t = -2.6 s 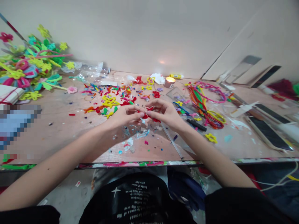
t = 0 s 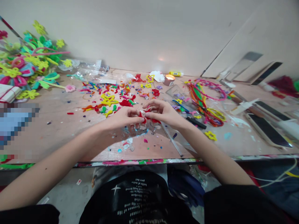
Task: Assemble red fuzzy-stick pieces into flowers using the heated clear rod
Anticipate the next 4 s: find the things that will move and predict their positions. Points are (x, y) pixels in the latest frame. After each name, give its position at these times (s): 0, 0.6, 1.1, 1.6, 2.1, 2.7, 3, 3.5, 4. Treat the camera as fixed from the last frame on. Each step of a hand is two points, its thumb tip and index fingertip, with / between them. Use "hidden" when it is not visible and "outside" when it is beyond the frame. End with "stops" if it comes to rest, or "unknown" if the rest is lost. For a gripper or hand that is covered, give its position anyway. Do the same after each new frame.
red fuzzy-stick piece: (143, 116) (145, 115) (142, 112) (143, 107) (141, 109) (146, 114) (147, 117) (148, 119) (147, 115)
left hand: (146, 121)/(145, 122) (143, 115)/(140, 117) (142, 111)/(135, 113) (142, 113)/(135, 115) (144, 114)/(137, 116) (149, 118)/(144, 122) (149, 122)/(148, 121) (153, 125)/(152, 124) (150, 119)/(146, 120)
right hand: (144, 115)/(144, 110) (147, 108)/(146, 106) (147, 115)/(142, 113) (152, 107)/(150, 105) (153, 105)/(152, 98) (154, 101)/(156, 96) (154, 102)/(155, 94) (155, 103)/(158, 90) (157, 100)/(162, 89)

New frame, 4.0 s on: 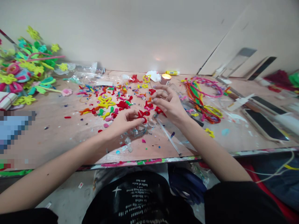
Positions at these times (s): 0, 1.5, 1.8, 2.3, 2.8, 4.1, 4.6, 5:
red fuzzy-stick piece: (143, 116) (141, 116) (138, 114) (141, 114) (141, 112) (136, 111) stops
clear glue rod: (169, 137) (169, 137) (169, 137) (169, 137) (169, 137) (176, 72) (174, 77) (173, 80)
left hand: (147, 120)/(143, 120) (146, 118)/(142, 120) (143, 115)/(139, 115) (145, 116)/(141, 118) (143, 112)/(139, 118) (138, 111)/(136, 116) stops
right hand: (153, 100)/(157, 89) (154, 95)/(157, 82) (154, 95)/(158, 83) (150, 99)/(152, 89) (155, 105)/(155, 100) (177, 67)/(175, 69) unknown

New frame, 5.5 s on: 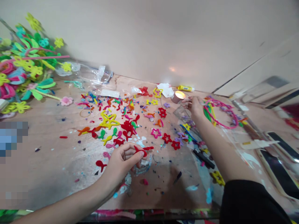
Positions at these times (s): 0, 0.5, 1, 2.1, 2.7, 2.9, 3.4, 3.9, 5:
red fuzzy-stick piece: (142, 151) (142, 151) (142, 151) (142, 151) (142, 151) (143, 153) (145, 156) (147, 160) (148, 161)
clear glue rod: (188, 100) (187, 100) (187, 100) (187, 100) (197, 103) (201, 104) (181, 160) (167, 160) (170, 169)
left hand: (145, 151)/(141, 155) (145, 152)/(141, 155) (146, 151)/(142, 155) (147, 153)/(141, 154) (147, 153)/(142, 155) (148, 154)/(142, 155) (149, 157)/(145, 158) (151, 162)/(147, 159) (152, 163)/(146, 160)

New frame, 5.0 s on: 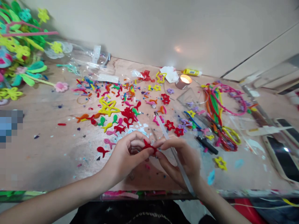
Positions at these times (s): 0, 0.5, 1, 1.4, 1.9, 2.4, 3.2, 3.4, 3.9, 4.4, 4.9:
clear glue rod: (174, 154) (177, 156) (179, 153) (180, 154) (187, 156) (187, 168) (180, 165) (194, 175) (185, 179) (182, 180) (181, 181)
left hand: (155, 149)/(148, 146) (153, 151)/(149, 146) (153, 151)/(153, 147) (150, 147)/(150, 149) (151, 144)/(147, 149) (150, 145)/(148, 149) (149, 149)/(151, 150) (147, 145)/(146, 149) stops
right hand: (158, 154)/(161, 150) (156, 151)/(161, 147) (157, 147)/(167, 143) (156, 146)/(168, 141) (182, 138)/(174, 141) (176, 153)/(169, 150) (167, 145)/(167, 146) (191, 156)/(175, 144) (170, 159)/(166, 159) (168, 160)/(163, 161) (167, 163)/(162, 162)

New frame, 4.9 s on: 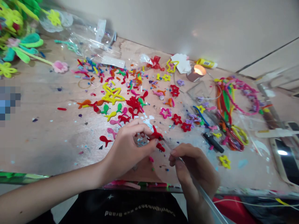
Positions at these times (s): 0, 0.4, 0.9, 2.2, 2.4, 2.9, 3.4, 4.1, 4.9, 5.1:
red fuzzy-stick piece: (156, 135) (157, 136) (157, 137) (158, 139) (158, 139) (158, 140) (160, 139) (154, 136) (157, 142) (158, 142)
clear glue rod: (193, 179) (192, 180) (192, 181) (192, 182) (191, 183) (229, 170) (210, 172) (191, 154) (188, 146) (189, 146)
left hand: (154, 138)/(154, 142) (155, 139)/(154, 143) (154, 140)/(155, 143) (157, 143)/(155, 146) (157, 143)/(155, 146) (158, 145)/(152, 148) (163, 143)/(158, 146) (154, 139)/(146, 144) (156, 143)/(151, 147) (157, 143)/(152, 147)
right hand: (177, 159)/(173, 157) (176, 158)/(172, 158) (175, 159)/(170, 159) (178, 160)/(170, 164) (178, 160)/(168, 164) (206, 139)/(200, 133) (190, 144)/(178, 144) (175, 143)/(171, 143) (179, 143)/(174, 142) (179, 143)/(173, 142)

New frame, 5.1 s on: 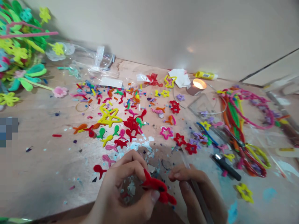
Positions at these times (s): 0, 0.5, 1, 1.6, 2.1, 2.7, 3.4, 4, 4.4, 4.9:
red fuzzy-stick piece: (155, 185) (157, 186) (158, 186) (158, 190) (158, 185) (152, 171) (153, 181) (154, 181) (154, 179) (154, 182)
clear glue rod: (196, 188) (195, 186) (195, 185) (193, 181) (192, 182) (208, 205) (204, 220) (210, 212) (209, 213) (197, 206)
left hand: (155, 185)/(148, 194) (156, 187)/(156, 195) (159, 187)/(159, 194) (162, 186)/(161, 194) (158, 186)/(156, 190) (153, 174)/(146, 182) (149, 180)/(152, 189) (149, 179)/(151, 188) (149, 179)/(150, 188) (150, 178)/(152, 188)
right hand: (183, 180)/(176, 181) (185, 180)/(177, 182) (183, 180)/(177, 183) (183, 181)/(177, 181) (182, 182)/(176, 184) (179, 183)/(192, 178) (172, 197)/(180, 205) (176, 179)/(186, 181) (177, 179)/(183, 179) (170, 185)/(178, 187)

